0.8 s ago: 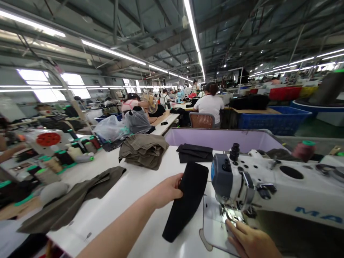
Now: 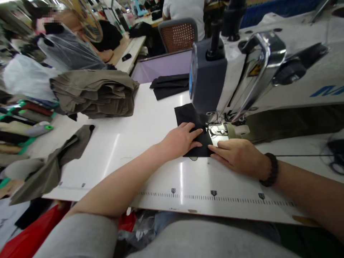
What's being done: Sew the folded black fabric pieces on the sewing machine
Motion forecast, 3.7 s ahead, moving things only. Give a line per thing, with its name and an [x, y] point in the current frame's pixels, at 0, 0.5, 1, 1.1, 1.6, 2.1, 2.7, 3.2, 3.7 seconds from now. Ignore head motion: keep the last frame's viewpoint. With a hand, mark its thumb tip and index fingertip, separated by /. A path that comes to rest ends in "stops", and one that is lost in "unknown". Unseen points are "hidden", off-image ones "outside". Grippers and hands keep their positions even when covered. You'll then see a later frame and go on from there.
folded black fabric piece: [192, 129] [194, 127] [193, 124] [193, 124] [194, 123] [193, 124] [191, 115] [188, 111] [177, 129]
left hand: [201, 144]/[200, 130] [206, 147]/[203, 130] [204, 144]/[202, 128] [204, 144]/[202, 128] [204, 144]/[202, 127] [205, 147]/[203, 149] [202, 139]/[204, 138] [201, 135]/[203, 134] [201, 142]/[199, 138]
right hand: [212, 155]/[210, 149] [219, 147]/[216, 144] [214, 151]/[211, 144] [214, 150]/[210, 144] [213, 149]/[210, 144] [212, 155]/[212, 151] [211, 146]/[208, 141] stops

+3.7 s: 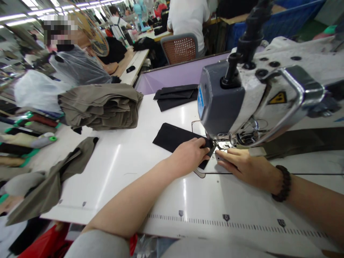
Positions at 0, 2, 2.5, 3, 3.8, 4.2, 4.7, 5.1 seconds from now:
folded black fabric piece: [183, 142] [184, 161] [184, 162] [185, 162] [184, 162] [186, 163] [186, 154] [184, 145]
left hand: [209, 156]/[206, 151] [213, 166]/[211, 156] [214, 166]/[212, 156] [215, 168]/[212, 156] [215, 166]/[212, 155] [216, 181]/[219, 175] [214, 170]/[217, 165] [212, 160]/[214, 155]

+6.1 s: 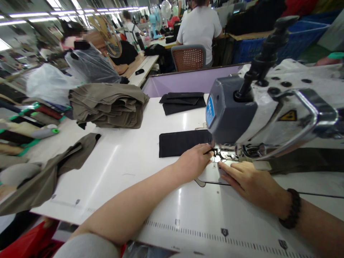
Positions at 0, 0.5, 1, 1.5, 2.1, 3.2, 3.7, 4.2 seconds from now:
folded black fabric piece: [185, 143] [185, 141] [181, 104] stops
olive fabric piece: hidden hidden hidden [294, 156] [292, 153] [288, 154] [291, 155] [305, 160]
left hand: [214, 160]/[213, 156] [202, 159]/[204, 156] [196, 173]/[202, 166] [195, 179]/[204, 178] [194, 180]/[205, 179] [194, 179]/[206, 178] [195, 179]/[206, 178] [202, 185]/[216, 176]
right hand: [224, 175]/[219, 166] [226, 175]/[219, 166] [248, 174]/[245, 172] [271, 169]/[267, 163] [276, 164]/[277, 166] [272, 161]/[267, 159] [276, 161]/[283, 165] [316, 199]/[303, 194]

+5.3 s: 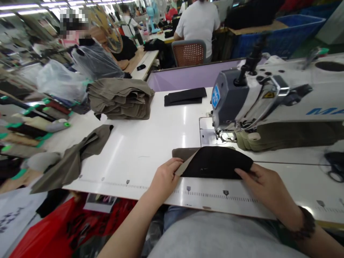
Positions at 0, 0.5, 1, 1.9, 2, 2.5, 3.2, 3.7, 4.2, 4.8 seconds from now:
folded black fabric piece: [215, 163] [209, 164] [207, 164] [208, 166] [208, 166] [210, 166] [206, 164] [202, 157] [207, 133] [207, 131]
left hand: [181, 167]/[186, 166] [181, 162]/[183, 161] [182, 164]/[186, 159] [181, 164]/[184, 157] [181, 164]/[184, 158] [180, 163]/[183, 156] [207, 171]/[198, 150] [198, 160]/[198, 153] [217, 148]/[213, 141] [216, 146]/[213, 137]
right hand: [236, 170]/[236, 169] [236, 171]/[233, 162] [237, 168]/[232, 164] [235, 169]/[231, 163] [234, 169]/[231, 163] [230, 169]/[232, 164] [209, 176]/[204, 160] [218, 166]/[212, 157] [226, 160]/[220, 151] [224, 156]/[219, 147]

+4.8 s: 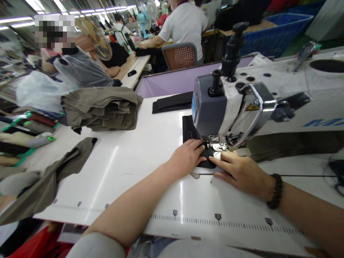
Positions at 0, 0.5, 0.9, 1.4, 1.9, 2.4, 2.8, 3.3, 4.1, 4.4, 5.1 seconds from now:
folded black fabric piece: [196, 141] [196, 139] [195, 140] [194, 137] [191, 128] [190, 127] [179, 160] [181, 163] [178, 146] [178, 141] [177, 141]
left hand: [207, 158]/[203, 148] [206, 157]/[205, 147] [205, 157]/[204, 150] [207, 164]/[207, 163] [205, 153]/[205, 152] [205, 149]/[204, 150] [214, 186]/[208, 178] [209, 184]/[209, 182] [205, 163]/[207, 160] [204, 155]/[206, 155] [203, 156]/[206, 153]
right hand: [215, 171]/[210, 160] [215, 171]/[209, 160] [215, 171]/[210, 160] [215, 171]/[211, 162] [214, 165]/[210, 154] [214, 165]/[211, 154] [218, 170]/[215, 167] [219, 184]/[218, 181] [215, 166]/[210, 157] stops

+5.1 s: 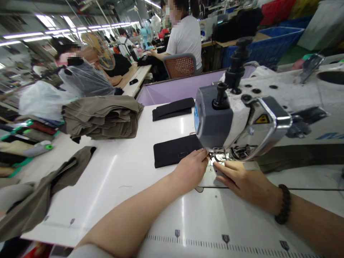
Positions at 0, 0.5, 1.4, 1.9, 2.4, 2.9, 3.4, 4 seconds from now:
folded black fabric piece: [179, 150] [165, 150] [197, 154] [198, 152] [198, 150] [198, 149] [195, 142] [192, 137]
left hand: [207, 166]/[210, 163] [168, 145]/[176, 123] [208, 176]/[209, 163] [208, 174]/[210, 161] [207, 172]/[210, 160] [211, 178]/[212, 176] [209, 168]/[210, 165] [207, 161]/[209, 161]
right hand: [220, 175]/[214, 165] [221, 175]/[215, 165] [224, 179]/[219, 175] [222, 180]/[216, 172] [222, 179]/[216, 171] [222, 183]/[217, 177] [220, 174]/[215, 165] [220, 173]/[214, 165]

